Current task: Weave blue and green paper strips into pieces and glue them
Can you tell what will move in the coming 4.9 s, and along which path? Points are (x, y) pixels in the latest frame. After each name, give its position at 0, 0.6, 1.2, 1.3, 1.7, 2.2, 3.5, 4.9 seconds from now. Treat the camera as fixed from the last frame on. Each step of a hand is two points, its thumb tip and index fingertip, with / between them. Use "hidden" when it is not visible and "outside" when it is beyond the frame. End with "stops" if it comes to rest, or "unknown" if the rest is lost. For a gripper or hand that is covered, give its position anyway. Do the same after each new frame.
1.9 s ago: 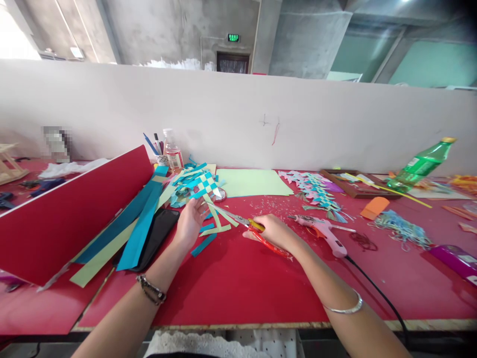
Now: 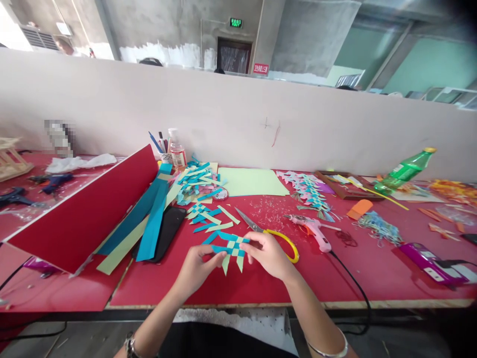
blue and green woven paper piece: (232, 246) (213, 220) (195, 197) (198, 201) (202, 211) stops
bunch of short paper offcuts: (218, 225) (218, 225) (211, 225) (211, 226) (213, 235) (223, 229) (219, 225) (189, 222)
left hand: (225, 253)/(226, 263) (205, 219)/(203, 222) (189, 193)/(187, 198) (193, 196)/(191, 202) (197, 205)/(194, 200) (218, 238)/(217, 229) unknown
right hand: (241, 244)/(240, 250) (224, 218)/(213, 209) (219, 227)/(217, 219) (220, 226)/(218, 222) (225, 227)/(217, 227) (234, 232)/(227, 223) (232, 218)/(230, 222) (223, 231)/(221, 231)

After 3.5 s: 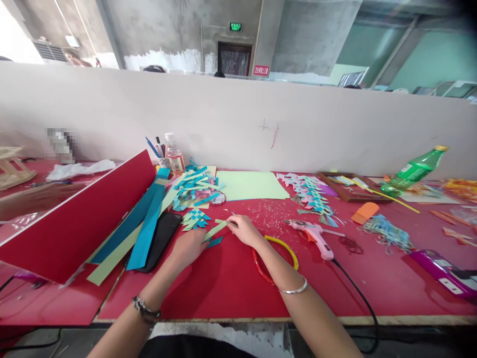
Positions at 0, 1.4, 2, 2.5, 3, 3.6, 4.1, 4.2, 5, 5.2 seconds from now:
bunch of short paper offcuts: (215, 232) (180, 231) (208, 215) (181, 196) (191, 170) hidden hidden hidden hidden hidden
right hand: (229, 224)/(226, 228) (219, 238)/(216, 238) (214, 235)/(209, 218) (236, 229)/(230, 229) (247, 231)/(241, 234) stops

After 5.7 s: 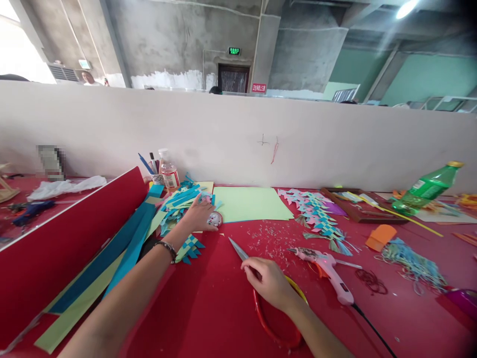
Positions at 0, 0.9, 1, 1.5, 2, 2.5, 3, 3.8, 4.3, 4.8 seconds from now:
pile of blue and green paper scraps: (187, 202) (187, 202) (187, 202) (187, 202) (187, 202) (187, 202) (186, 202) (176, 211) stops
small round white tin: (214, 220) (220, 230) stops
left hand: (217, 228)/(216, 210) (237, 266)/(240, 243) (240, 284)/(247, 257) (242, 304)/(250, 272) (242, 301)/(249, 272) (241, 301)/(249, 272) (240, 298)/(249, 273) (222, 284)/(228, 268) (195, 251)/(190, 237) (181, 245)/(186, 233)
right hand: (249, 269)/(242, 272) (253, 256)/(246, 258) (253, 250)/(244, 250) (222, 206)/(212, 202) (210, 208)/(210, 203) (215, 182)/(211, 182) (204, 188)/(192, 177) (259, 309)/(256, 279) (258, 310)/(259, 282) (216, 264)/(219, 244)

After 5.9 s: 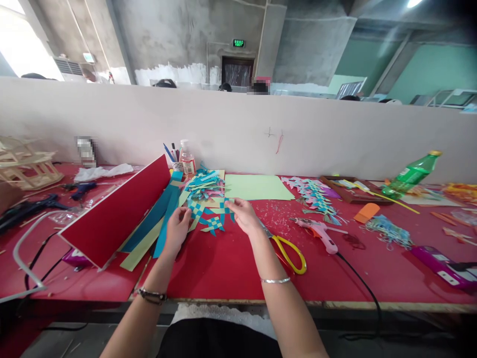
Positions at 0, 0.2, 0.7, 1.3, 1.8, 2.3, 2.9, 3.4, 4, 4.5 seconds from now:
scissors with red and yellow handles: (280, 245) (280, 245) (280, 245) (280, 245) (280, 245) (280, 245) (280, 245) (270, 238) (265, 229) (262, 202)
blue and green woven paper piece: (195, 210) (204, 215) (210, 216) (194, 212) (211, 217) (212, 215) (246, 189) stops
blue and green woven paper piece: (218, 206) (215, 211) (214, 219) (216, 217) (213, 219) (214, 217) (246, 190) hidden hidden hidden
long light green paper strip: (144, 246) (144, 246) (144, 246) (144, 246) (144, 246) (144, 246) (144, 246) (144, 246) (144, 246) (182, 206)
left hand: (193, 209)/(192, 212) (205, 212)/(205, 216) (206, 215)/(205, 212) (188, 209)/(186, 205) (207, 212)/(209, 210) (207, 213)/(208, 213) (218, 229)/(222, 227) (196, 219)/(196, 213) (161, 230)/(156, 219) (164, 238)/(161, 219)
right hand: (224, 203)/(221, 202) (214, 213)/(215, 211) (218, 214)/(219, 204) (219, 212)/(219, 215) (217, 209)/(219, 212) (218, 209)/(217, 209) (250, 184)/(251, 184) (276, 254)/(272, 237) (268, 241)/(268, 228) (260, 208)/(260, 201)

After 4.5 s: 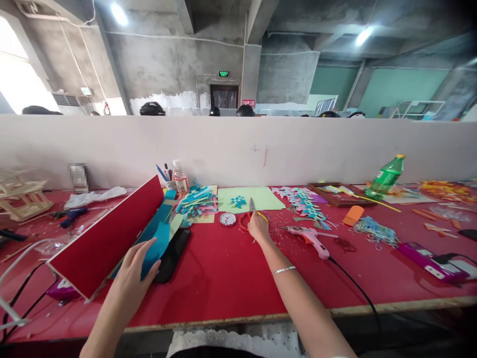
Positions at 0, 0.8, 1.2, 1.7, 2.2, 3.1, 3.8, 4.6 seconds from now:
long blue paper strip: (157, 247) (258, 267) (281, 279) (283, 280) (280, 283) stops
long light green paper strip: (175, 225) (182, 254) (185, 245) (160, 238) (156, 247) (148, 239) (148, 255) (148, 255)
left hand: (156, 258)/(154, 239) (196, 290)/(190, 262) (180, 278)/(172, 258) (123, 273)/(124, 263) (131, 281)/(122, 277) (142, 256)/(131, 243) (162, 268)/(158, 249) (163, 266)/(159, 256)
right hand: (252, 220)/(252, 214) (257, 272)/(244, 256) (265, 277)/(258, 263) (264, 278)/(257, 264) stops

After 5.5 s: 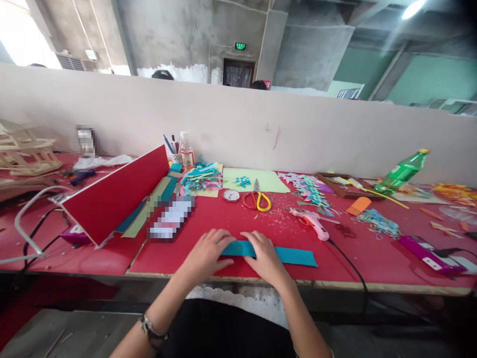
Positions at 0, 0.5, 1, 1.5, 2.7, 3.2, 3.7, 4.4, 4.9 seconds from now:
long blue paper strip: (261, 252) (249, 253) (241, 252) (243, 251) (245, 248) (252, 253) (232, 251) (245, 259) (243, 258)
left hand: (230, 257)/(235, 241) (227, 257)/(225, 260) (215, 257)/(214, 257) (220, 254)/(219, 257) (202, 258)/(201, 255) (244, 200)/(245, 204) (239, 200)/(237, 210) (242, 201)/(242, 212) (245, 202)/(246, 211)
right hand: (249, 253)/(241, 233) (242, 256)/(240, 259) (266, 252)/(264, 256) (251, 251)/(252, 253) (298, 241)/(294, 242) (252, 199)/(248, 200) (240, 201)/(242, 206) (241, 203)/(245, 213) (243, 201)/(245, 210)

